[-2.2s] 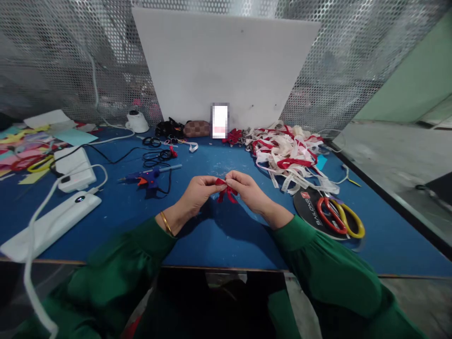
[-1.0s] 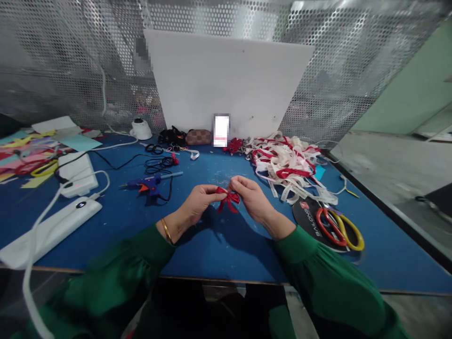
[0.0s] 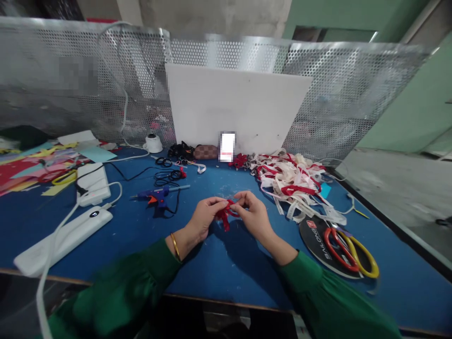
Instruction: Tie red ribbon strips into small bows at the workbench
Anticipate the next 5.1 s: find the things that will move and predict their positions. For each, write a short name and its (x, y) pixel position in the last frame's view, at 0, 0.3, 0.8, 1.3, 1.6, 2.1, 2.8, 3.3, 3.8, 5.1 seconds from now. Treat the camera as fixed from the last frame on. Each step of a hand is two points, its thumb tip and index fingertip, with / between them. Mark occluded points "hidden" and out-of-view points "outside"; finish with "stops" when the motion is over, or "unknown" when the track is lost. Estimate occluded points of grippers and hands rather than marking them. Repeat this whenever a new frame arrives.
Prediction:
left hand: (230, 202)/(230, 204) (229, 201)/(226, 202) (227, 194)/(229, 202) (238, 206)/(232, 212) (237, 206)/(231, 212) (234, 204)/(230, 207) (234, 202)/(232, 204) (232, 200)/(230, 202) stops
right hand: (233, 205)/(235, 199) (231, 205)/(234, 199) (233, 201)/(235, 206) (235, 201)/(237, 207) (234, 200)/(235, 206) (233, 201)/(234, 205) (235, 200)/(236, 205) (232, 205)/(234, 210) (229, 208)/(228, 211) (224, 207)/(228, 216)

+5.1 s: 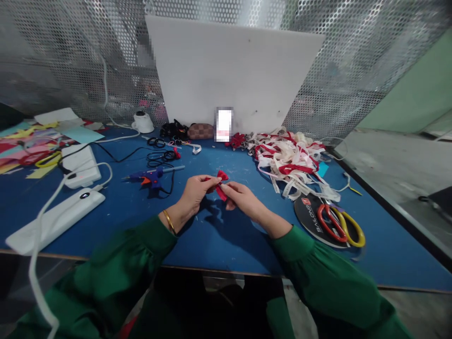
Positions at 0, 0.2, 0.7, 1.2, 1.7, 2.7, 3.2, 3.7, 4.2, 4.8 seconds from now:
left hand: (224, 179)/(221, 183) (226, 181)/(223, 185) (223, 178)/(220, 183) (225, 180)/(222, 184) (228, 183)/(224, 186) (226, 182)/(223, 187) (233, 189)/(230, 190) (231, 190)/(230, 190) (235, 191)/(231, 194) (228, 181)/(225, 184)
right hand: (218, 187)/(223, 195) (219, 190)/(220, 200) (225, 183)/(229, 198) (222, 186)/(221, 198) (221, 193)/(224, 204) (221, 191)/(225, 204) (230, 180)/(231, 185) stops

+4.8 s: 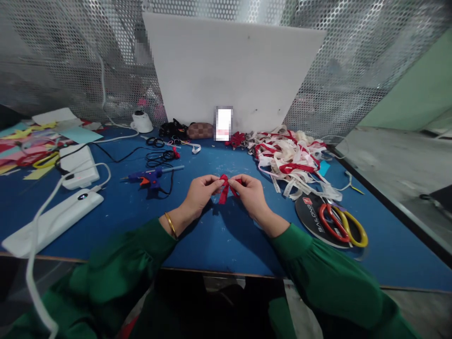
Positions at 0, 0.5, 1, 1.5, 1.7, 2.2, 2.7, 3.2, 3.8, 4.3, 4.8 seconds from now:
left hand: (228, 181)/(225, 184) (222, 177)/(219, 180) (231, 184)/(226, 189) (224, 177)/(222, 183) (222, 178)/(219, 181) (227, 180)/(224, 185) (225, 178)/(223, 182) (231, 185)/(228, 189) (225, 180)/(223, 182) (226, 180)/(223, 184) (208, 169)/(215, 177)

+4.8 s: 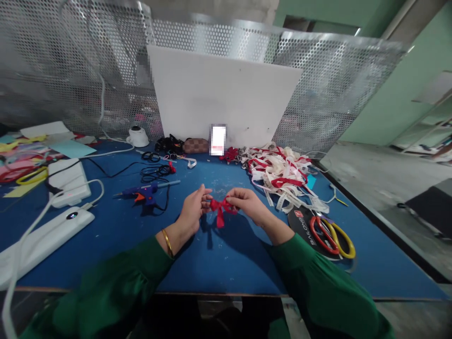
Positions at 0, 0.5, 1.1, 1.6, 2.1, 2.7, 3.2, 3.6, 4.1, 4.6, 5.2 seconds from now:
red ribbon strip: hidden hidden hidden (290, 165) (224, 182) (220, 191) (218, 184) (231, 187) (222, 196) (229, 189) (229, 190)
left hand: (205, 186)/(212, 193) (214, 192)/(215, 196) (221, 198)/(219, 202) (222, 199)/(220, 203) (210, 184)/(217, 185) (212, 188)/(210, 192) (210, 186)/(212, 189) (222, 195)/(222, 200) (224, 197)/(224, 200) (224, 198)/(229, 202) (227, 203)/(228, 203)
right hand: (226, 202)/(228, 204) (231, 174)/(229, 177) (261, 183)/(259, 182) (298, 165)/(296, 164) (226, 179)/(227, 182) (226, 182)/(222, 193) (243, 177)/(242, 180) (258, 170)/(254, 167) (224, 195)/(215, 190) (238, 184)/(227, 179) (237, 185)/(225, 181)

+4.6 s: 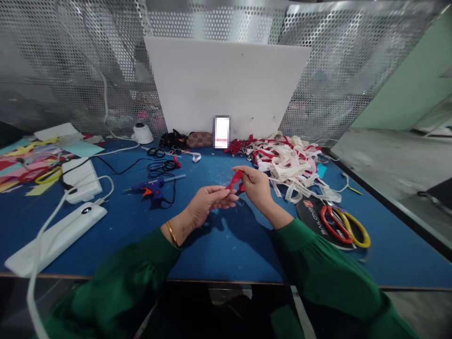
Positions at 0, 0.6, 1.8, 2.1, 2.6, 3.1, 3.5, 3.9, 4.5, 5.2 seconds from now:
red ribbon strip: (235, 180) (235, 180) (216, 172) (218, 174) (219, 176) (219, 175) (212, 169) (209, 174) (219, 190) (233, 189)
left hand: (230, 188)/(235, 193) (233, 193)/(234, 193) (219, 179)/(218, 166) (223, 181)/(220, 168) (220, 178)/(220, 171) (224, 183)/(219, 169) (215, 177)/(211, 164) (213, 176)/(210, 162) (219, 185)/(220, 170) (230, 203)/(238, 186)
right hand: (244, 174)/(233, 170) (243, 175)/(230, 172) (221, 185)/(221, 189) (220, 187)/(221, 189) (220, 191)/(218, 190) (222, 188)/(219, 186) (226, 179)/(223, 182) (219, 195)/(215, 194) (222, 193)/(221, 195) (232, 177)/(233, 182)

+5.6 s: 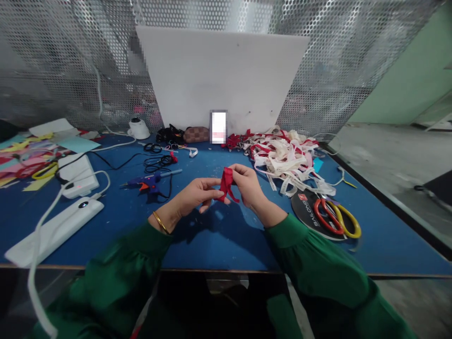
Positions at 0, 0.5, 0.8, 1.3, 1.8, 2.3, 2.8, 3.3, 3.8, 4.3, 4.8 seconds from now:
red ribbon strip: (227, 182) (222, 184) (219, 179) (211, 167) (205, 167) (214, 174) (216, 174) (219, 180) (227, 178) (218, 176) (219, 175)
left hand: (225, 193)/(232, 182) (222, 189)/(229, 179) (219, 184)/(226, 173) (212, 172)/(215, 160) (208, 168)/(208, 158) (217, 177)/(217, 167) (217, 180)/(220, 169) (223, 185)/(225, 172) (227, 192)/(230, 178) (221, 184)/(223, 170) (218, 183)/(223, 169)
right hand: (227, 170)/(229, 176) (237, 170)/(239, 160) (223, 178)/(217, 177) (217, 177)/(212, 176) (213, 182)/(216, 182) (217, 186)/(209, 182) (220, 182)/(214, 179) (222, 175)/(220, 178) (224, 183)/(227, 166) (221, 173)/(219, 177) (216, 181)/(215, 177)

